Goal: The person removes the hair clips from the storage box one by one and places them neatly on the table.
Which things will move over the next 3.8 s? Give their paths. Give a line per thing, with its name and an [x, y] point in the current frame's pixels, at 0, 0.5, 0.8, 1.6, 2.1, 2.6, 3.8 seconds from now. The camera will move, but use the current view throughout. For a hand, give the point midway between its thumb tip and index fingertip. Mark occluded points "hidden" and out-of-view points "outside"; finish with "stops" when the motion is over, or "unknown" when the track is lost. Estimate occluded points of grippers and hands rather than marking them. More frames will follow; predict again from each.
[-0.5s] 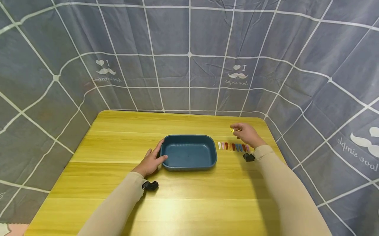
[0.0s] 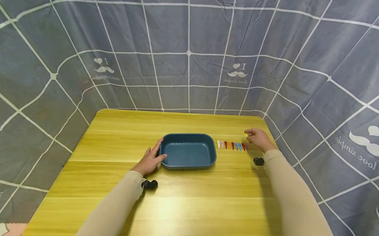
yellow hair clip: [246, 135] [250, 141] [251, 144] stops
right hand: [244, 135] [249, 141] [250, 143] stops

